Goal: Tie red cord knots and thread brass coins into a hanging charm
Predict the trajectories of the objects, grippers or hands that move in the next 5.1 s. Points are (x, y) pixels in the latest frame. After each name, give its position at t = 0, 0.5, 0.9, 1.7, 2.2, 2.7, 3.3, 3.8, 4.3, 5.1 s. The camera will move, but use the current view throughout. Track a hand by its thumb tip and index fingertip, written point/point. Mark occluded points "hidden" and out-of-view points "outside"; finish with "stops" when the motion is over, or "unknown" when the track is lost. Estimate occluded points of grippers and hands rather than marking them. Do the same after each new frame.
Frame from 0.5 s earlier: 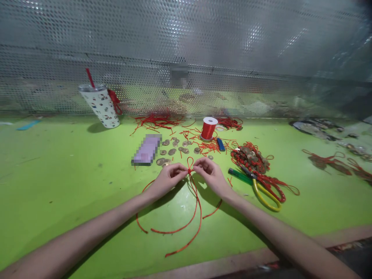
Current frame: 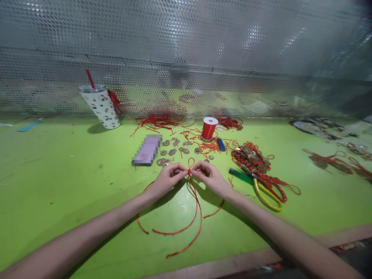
knotted red cord with loop: (189, 174) (189, 174) (188, 174) (188, 173) (187, 172) (184, 169) (187, 170) (187, 171) (191, 168) (200, 167)
left hand: (190, 172)/(188, 176) (191, 172)/(189, 175) (194, 175)/(187, 177) (192, 175)/(188, 175) (191, 171)/(186, 174) (188, 163)/(183, 166) (192, 168)/(186, 172) (191, 170)/(186, 169) (188, 169)/(188, 162) (204, 220)/(207, 217)
right hand: (190, 171)/(192, 174) (190, 171)/(192, 174) (190, 172)/(191, 175) (192, 168)/(193, 170) (191, 168)/(193, 173) (183, 198)/(182, 201) (190, 173)/(191, 167) (185, 175)/(185, 175) (188, 170)/(190, 176) (199, 160)/(200, 166)

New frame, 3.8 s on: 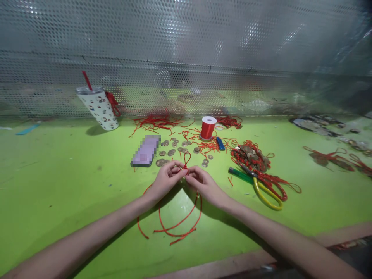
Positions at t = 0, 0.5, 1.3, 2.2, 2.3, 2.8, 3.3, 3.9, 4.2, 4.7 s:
knotted red cord with loop: (186, 171) (190, 169) (199, 167) (187, 172) stops
left hand: (190, 171)/(185, 170) (187, 169)/(187, 163) (203, 220)/(207, 217) (190, 172)/(187, 171) (190, 172)/(187, 171) (189, 173)/(186, 173) (191, 172)/(187, 175) (191, 170)/(188, 176) (191, 170)/(187, 177) (192, 172)/(184, 178)
right hand: (184, 176)/(184, 176) (187, 171)/(189, 176) (198, 160)/(199, 167) (186, 175)/(185, 179) (185, 177)/(184, 178) (189, 174)/(189, 167) (190, 171)/(191, 167) (191, 173)/(190, 172) (189, 175)/(189, 176) (192, 172)/(193, 173)

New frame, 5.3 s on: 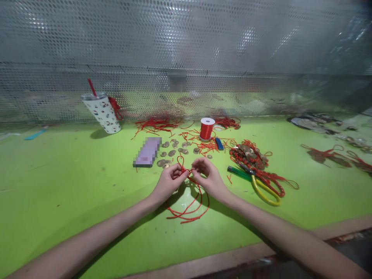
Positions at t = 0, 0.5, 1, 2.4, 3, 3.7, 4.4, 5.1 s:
right hand: (192, 172)/(194, 168) (199, 165)/(198, 161) (216, 158)/(210, 155) (190, 171)/(189, 168) (193, 167)/(192, 165) (196, 164)/(196, 164) (196, 164)/(196, 162) (190, 168)/(189, 173)

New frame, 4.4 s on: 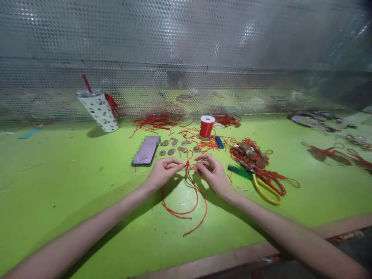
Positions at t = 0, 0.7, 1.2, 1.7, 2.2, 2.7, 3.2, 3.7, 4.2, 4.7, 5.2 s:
knotted red cord with loop: (188, 167) (188, 169) (189, 170) (188, 170) (188, 170) (188, 170) (188, 171) (188, 171) (195, 170) (191, 169) (185, 170)
left hand: (187, 166)/(184, 169) (187, 167)/(186, 171) (190, 171)/(190, 168) (189, 168)/(187, 171) (189, 168)/(186, 171) (189, 168)/(187, 172) (190, 169)/(188, 172) (189, 169)/(185, 172) (208, 219)/(206, 223) (190, 169)/(191, 167) (186, 168)/(185, 168)
right hand: (196, 163)/(196, 161) (190, 168)/(189, 172) (191, 168)/(190, 172) (190, 167)/(191, 172) (190, 167)/(192, 173) (190, 167)/(190, 172) (190, 168)/(189, 172) (188, 169)/(191, 173) (194, 160)/(196, 164) (191, 164)/(192, 168) (191, 168)/(191, 165)

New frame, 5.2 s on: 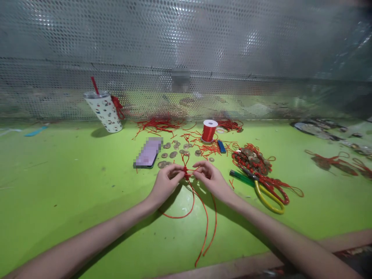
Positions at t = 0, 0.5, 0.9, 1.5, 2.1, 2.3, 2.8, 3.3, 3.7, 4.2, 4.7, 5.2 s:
left hand: (188, 172)/(187, 171) (191, 174)/(187, 170) (191, 171)/(187, 167) (190, 171)/(187, 171) (191, 176)/(189, 179) (191, 176)/(189, 179) (190, 175)/(186, 172) (190, 175)/(187, 173) (187, 176)/(188, 165) (187, 177)/(189, 165) (187, 178)/(189, 164) (188, 175)/(189, 169)
right hand: (193, 172)/(193, 169) (196, 171)/(196, 166) (192, 176)/(190, 172) (193, 175)/(190, 175) (194, 177)/(192, 177) (193, 177)/(194, 178) (189, 176)/(192, 177) (190, 177)/(190, 177) stops

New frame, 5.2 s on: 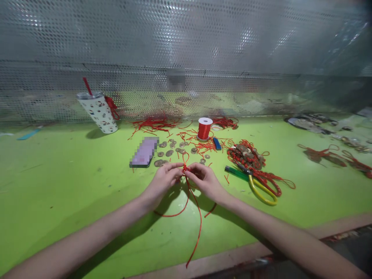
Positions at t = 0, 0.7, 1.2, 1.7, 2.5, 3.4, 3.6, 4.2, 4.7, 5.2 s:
left hand: (183, 172)/(185, 166) (148, 204)/(149, 191) (190, 179)/(185, 178) (188, 173)/(184, 176) (184, 171)/(184, 171) (186, 173)/(185, 174) (186, 172)/(185, 174) (186, 172)/(184, 177) (188, 177)/(186, 181) (187, 171)/(185, 176)
right hand: (183, 173)/(184, 174) (186, 172)/(188, 174) (187, 172)/(186, 175) (186, 172)/(186, 174) (189, 165)/(190, 168) (191, 166)/(192, 170) (191, 166)/(193, 170) (189, 167)/(189, 175) stops

